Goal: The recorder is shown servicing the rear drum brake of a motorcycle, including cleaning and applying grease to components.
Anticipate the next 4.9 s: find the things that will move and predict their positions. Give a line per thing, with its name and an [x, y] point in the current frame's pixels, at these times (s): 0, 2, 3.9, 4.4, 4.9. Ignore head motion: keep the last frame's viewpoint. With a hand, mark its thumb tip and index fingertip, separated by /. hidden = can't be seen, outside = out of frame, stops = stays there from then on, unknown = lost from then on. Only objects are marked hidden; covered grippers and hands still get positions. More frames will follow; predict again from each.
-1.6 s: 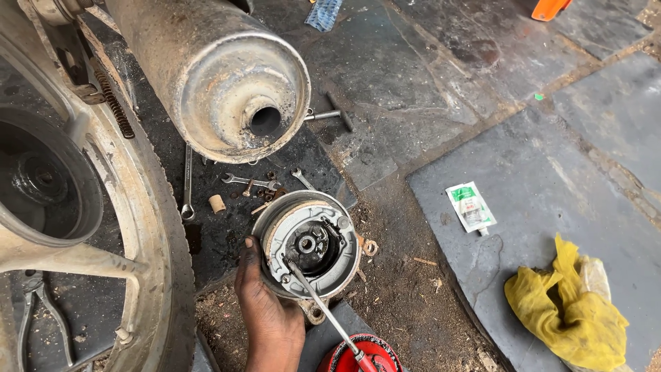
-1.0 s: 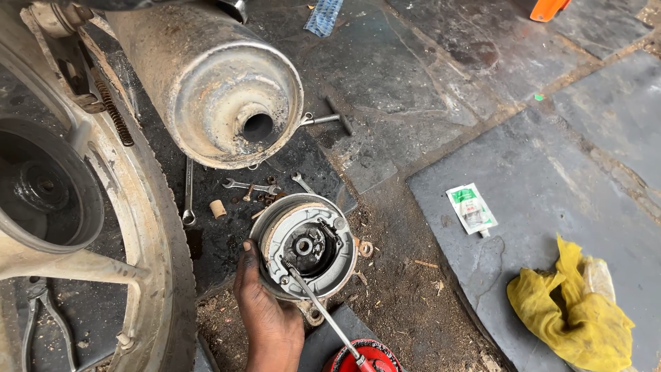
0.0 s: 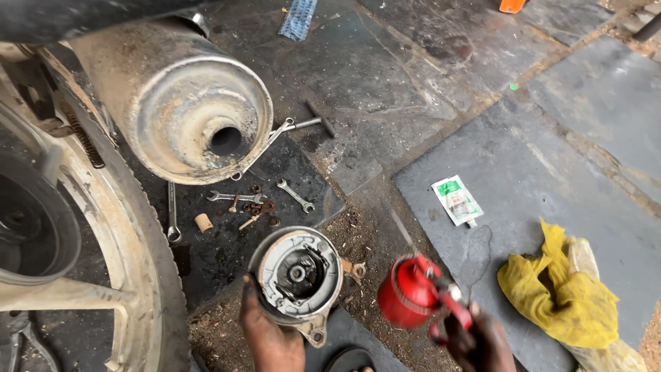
round metal drum brake panel with shoes: [296, 274] [309, 367] [325, 315] stops
red oil can with long spout: [412, 292] [403, 186] stops
white and green grease pouch: [458, 200] [386, 336] hidden hidden outside
left hand: [248, 280]/[270, 269] outside unknown
right hand: [478, 307]/[444, 298] [448, 322]/[430, 320] outside outside outside

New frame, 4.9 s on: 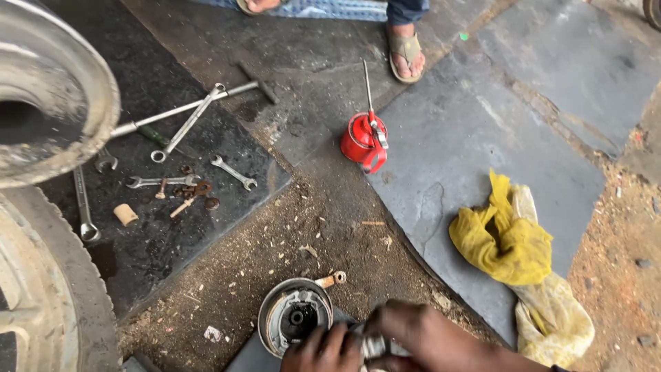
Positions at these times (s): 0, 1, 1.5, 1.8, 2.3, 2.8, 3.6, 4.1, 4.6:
white and green grease pouch: [374, 348] [352, 323] [351, 348] [350, 363] outside outside outside stops
small white screw cap: hidden hidden [445, 199] [434, 224] stops
right hand: [379, 357]/[372, 333] [384, 340]/[385, 334] [440, 209]/[449, 202] [416, 217]/[438, 202] outside/[356, 368] outside outside/[366, 369] outside/[364, 367] outside/[364, 366]

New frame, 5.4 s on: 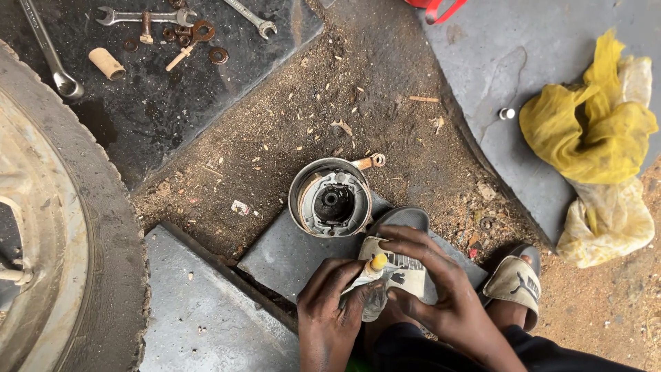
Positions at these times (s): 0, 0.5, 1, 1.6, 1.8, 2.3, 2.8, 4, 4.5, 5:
white and green grease pouch: [369, 290] [368, 297] [359, 278] [366, 272] [364, 263] [366, 250] [366, 248] [371, 267] hidden hidden
small white screw cap: [507, 114] [507, 114] [507, 114] [517, 121] [428, 204] [387, 244] [385, 242] [390, 243] [365, 243] [339, 243]
left hand: [373, 282]/[367, 263] [373, 282]/[364, 268] [359, 277]/[355, 259] [368, 276]/[363, 253] [360, 263]/[356, 245] [361, 264]/[362, 241] [359, 263]/[360, 242] [372, 261]/[369, 247] [381, 213]/[379, 203] unknown
right hand: [386, 295]/[382, 249] [386, 296]/[370, 262] [446, 239]/[455, 201] [516, 127]/[541, 104] [452, 216]/[463, 173] [401, 255]/[411, 211] [390, 255]/[414, 203] [383, 250]/[414, 217] [403, 197]/[387, 205] [336, 251]/[367, 215]

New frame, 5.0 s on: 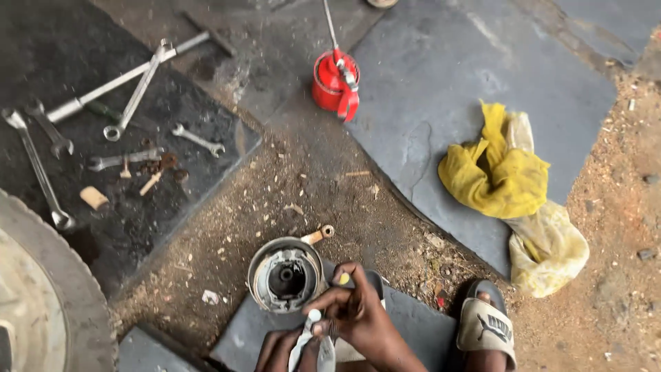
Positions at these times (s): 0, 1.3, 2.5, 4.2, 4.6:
round metal drum brake panel with shoes: [286, 275] [286, 275] [286, 275] [188, 234] [166, 242]
small white screw cap: [314, 315] [293, 307] [268, 35] hidden hidden
right hand: [315, 323]/[335, 283] [343, 305]/[355, 269] [349, 311]/[347, 277] unknown

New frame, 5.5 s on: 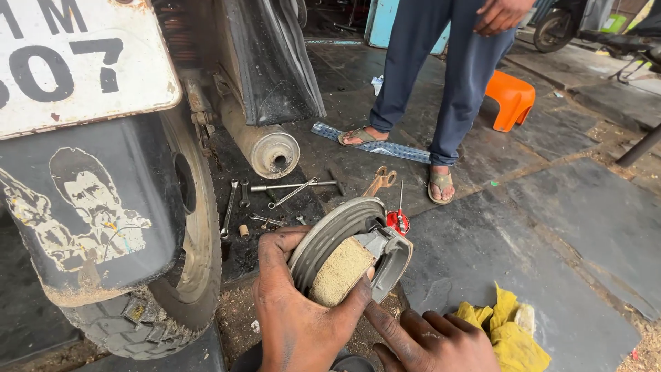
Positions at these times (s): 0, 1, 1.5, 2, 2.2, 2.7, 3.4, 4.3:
round metal drum brake panel with shoes: [349, 256] [361, 261] [368, 263] [369, 264] [365, 260] [365, 254] [367, 257] [378, 261]
left hand: [365, 278]/[309, 239] [382, 287]/[322, 243] [386, 289]/[329, 247] [387, 285]/[329, 244] [380, 281]/[324, 241] [383, 274]/[323, 237] [384, 280]/[328, 240] [397, 285]/[341, 241]
right hand: [380, 348]/[370, 299] [405, 342]/[394, 307] [394, 354]/[410, 301] [412, 351]/[406, 308] [417, 355]/[409, 290] [392, 356]/[386, 292] [421, 347]/[424, 290] [401, 350]/[410, 292]

